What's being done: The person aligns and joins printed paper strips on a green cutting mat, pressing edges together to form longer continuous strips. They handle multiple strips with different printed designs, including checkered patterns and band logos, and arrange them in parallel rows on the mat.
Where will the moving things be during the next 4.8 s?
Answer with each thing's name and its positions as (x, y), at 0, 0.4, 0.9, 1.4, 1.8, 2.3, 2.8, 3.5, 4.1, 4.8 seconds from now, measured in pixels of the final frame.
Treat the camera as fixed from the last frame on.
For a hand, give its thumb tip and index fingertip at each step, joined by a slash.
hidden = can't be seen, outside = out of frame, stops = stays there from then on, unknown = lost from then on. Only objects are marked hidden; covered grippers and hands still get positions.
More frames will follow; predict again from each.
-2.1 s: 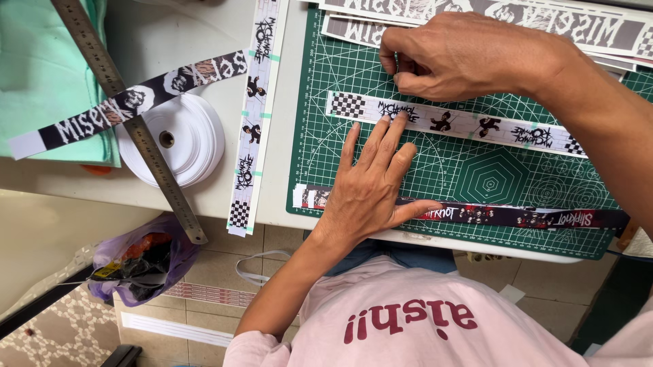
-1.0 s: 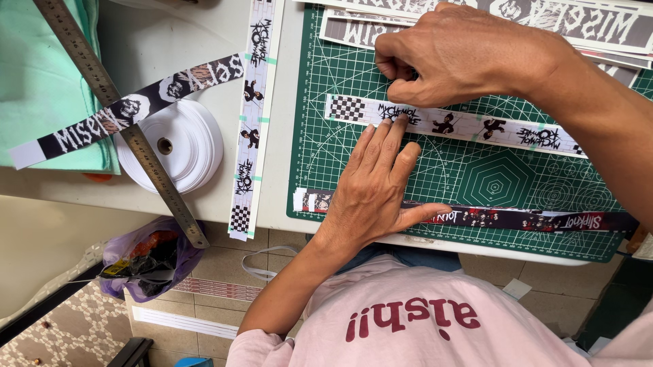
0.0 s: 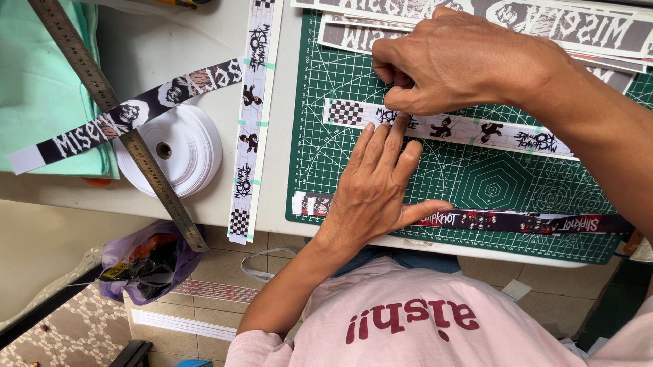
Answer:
left hand: (453, 211)/(412, 145) (455, 218)/(412, 145) (456, 220)/(413, 145) (457, 220)/(413, 146) (457, 220)/(413, 144) (455, 220)/(410, 144) (453, 218)/(408, 143) (434, 182)/(411, 142) (423, 274)/(420, 216) (416, 252)/(428, 232)
right hand: (399, 97)/(405, 80) (403, 91)/(398, 65) (407, 104)/(413, 74) (405, 106)/(413, 73) (402, 104)/(413, 66) (401, 101)/(412, 63) (404, 104)/(413, 67) (446, 161)/(435, 135) (470, 218)/(467, 200) (454, 246)/(490, 230)

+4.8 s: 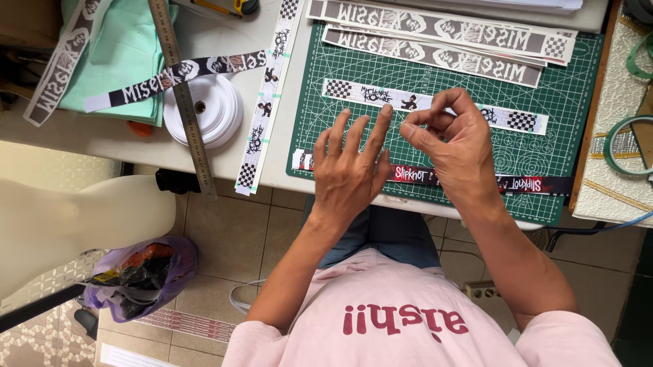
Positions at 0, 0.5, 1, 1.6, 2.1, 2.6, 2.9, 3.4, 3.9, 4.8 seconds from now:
white checkered My Chemical Romance printed strip: (431, 105) (431, 105) (431, 105) (431, 105) (431, 105) (431, 105) (431, 105) (431, 105) (431, 105) (420, 90)
left hand: (383, 149)/(385, 108) (391, 142)/(384, 129) (370, 126)/(372, 125) (348, 108)/(373, 97) (347, 110)/(374, 99) (348, 113)/(373, 100) (349, 114)/(373, 101) (349, 115)/(373, 103) (350, 114)/(372, 102) (363, 74)/(361, 71)
right hand: (407, 129)/(429, 112) (406, 134)/(428, 119) (428, 90)/(437, 74) (381, 65)/(385, 55) (378, 73)/(381, 64) (376, 75)/(381, 64) (375, 75)/(380, 64) (372, 79)/(377, 66) stops

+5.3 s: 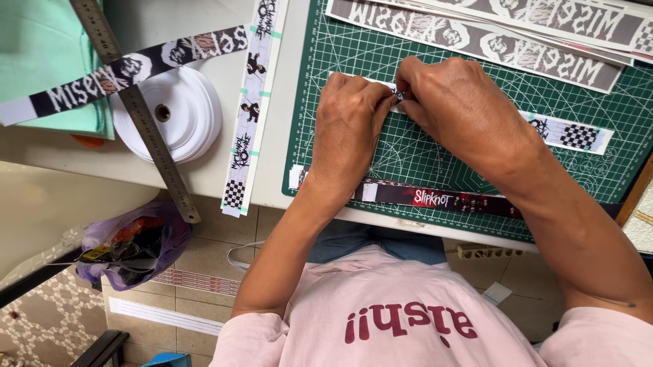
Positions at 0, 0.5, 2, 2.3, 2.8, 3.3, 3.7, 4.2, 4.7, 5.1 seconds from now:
white checkered My Chemical Romance printed strip: (463, 110) (462, 113) (460, 111) (466, 108) (459, 104) (465, 86) stops
left hand: (392, 98)/(388, 94) (392, 101)/(388, 97) (392, 101)/(387, 97) (393, 97)/(389, 93) (406, 98)/(400, 93) (498, 83)/(487, 81) (599, 151)/(598, 139) (581, 164)/(579, 145) (577, 157)/(580, 139) (577, 149)/(576, 137)
right hand: (399, 106)/(409, 87) (396, 110)/(408, 89) (400, 108)/(405, 92) (405, 105)/(412, 89) (408, 94)/(412, 76) outside outside outside outside outside

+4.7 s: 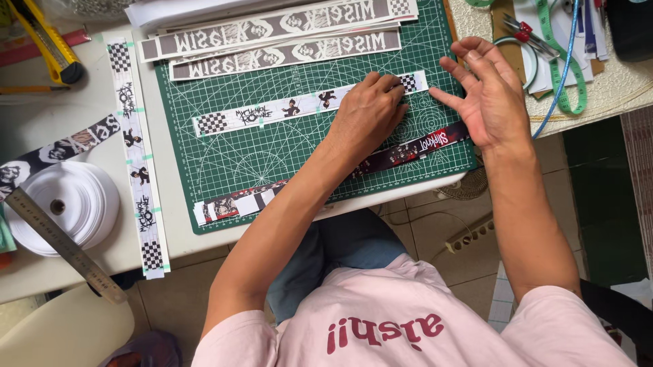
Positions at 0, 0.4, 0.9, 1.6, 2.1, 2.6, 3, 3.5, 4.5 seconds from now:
white checkered My Chemical Romance printed strip: (309, 104) (309, 104) (308, 102) (312, 99) (324, 97) (329, 108) (322, 94) (328, 93) (319, 83)
left hand: (404, 107)/(396, 95) (400, 101)/(394, 95) (400, 101)/(394, 95) (402, 77)/(396, 69) (244, 21)/(244, 6) (184, 26)/(194, 68) (180, 51)/(194, 45) (286, 101)/(286, 60) (291, 99)/(296, 68)
right hand: (467, 49)/(462, 35) (467, 52)/(461, 40) (446, 62)/(450, 45) (418, 75)/(431, 32) (434, 63)/(449, 9) (449, 57)/outside (457, 30)/outside (453, 54)/outside (440, 66)/(442, 21)

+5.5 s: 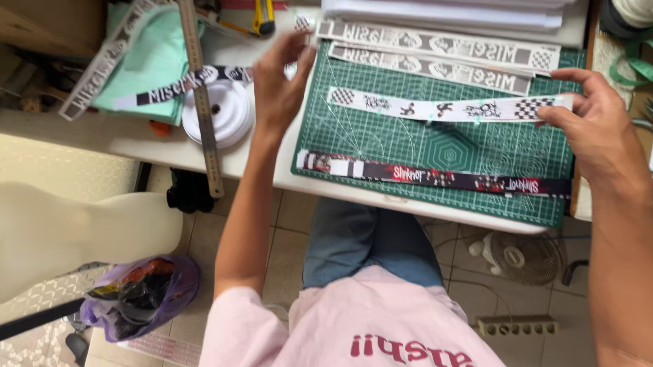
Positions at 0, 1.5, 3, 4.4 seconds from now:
white checkered My Chemical Romance printed strip: (437, 110) (483, 87) hidden (420, 152)
left hand: (312, 50)/(307, 32) (389, 67)/(387, 44) (436, 185)/(441, 173) (439, 111)/(443, 102)
right hand: (539, 110)/(553, 76) (592, 71)/(617, 17) (531, 189)/(534, 169) (453, 111)/(518, 39)

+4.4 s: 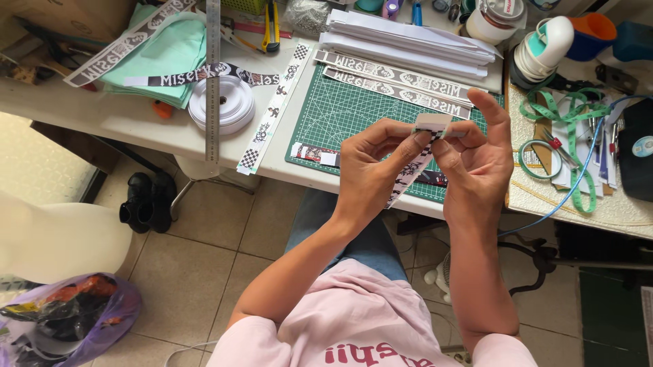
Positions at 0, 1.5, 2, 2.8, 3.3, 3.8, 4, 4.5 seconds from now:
white checkered My Chemical Romance printed strip: (407, 173) (406, 158) (413, 158) (419, 161) (419, 162) (423, 166) stops
left hand: (422, 140)/(424, 136) (416, 128)/(415, 115) (421, 131)/(419, 117) (428, 133)/(429, 119) (431, 134)/(433, 119) (433, 139)/(437, 123) stops
right hand: (432, 142)/(472, 98) (443, 153)/(462, 133) (444, 142)/(448, 126) (450, 138)/(452, 126) (447, 136)/(451, 129) (456, 133)/(457, 131) stops

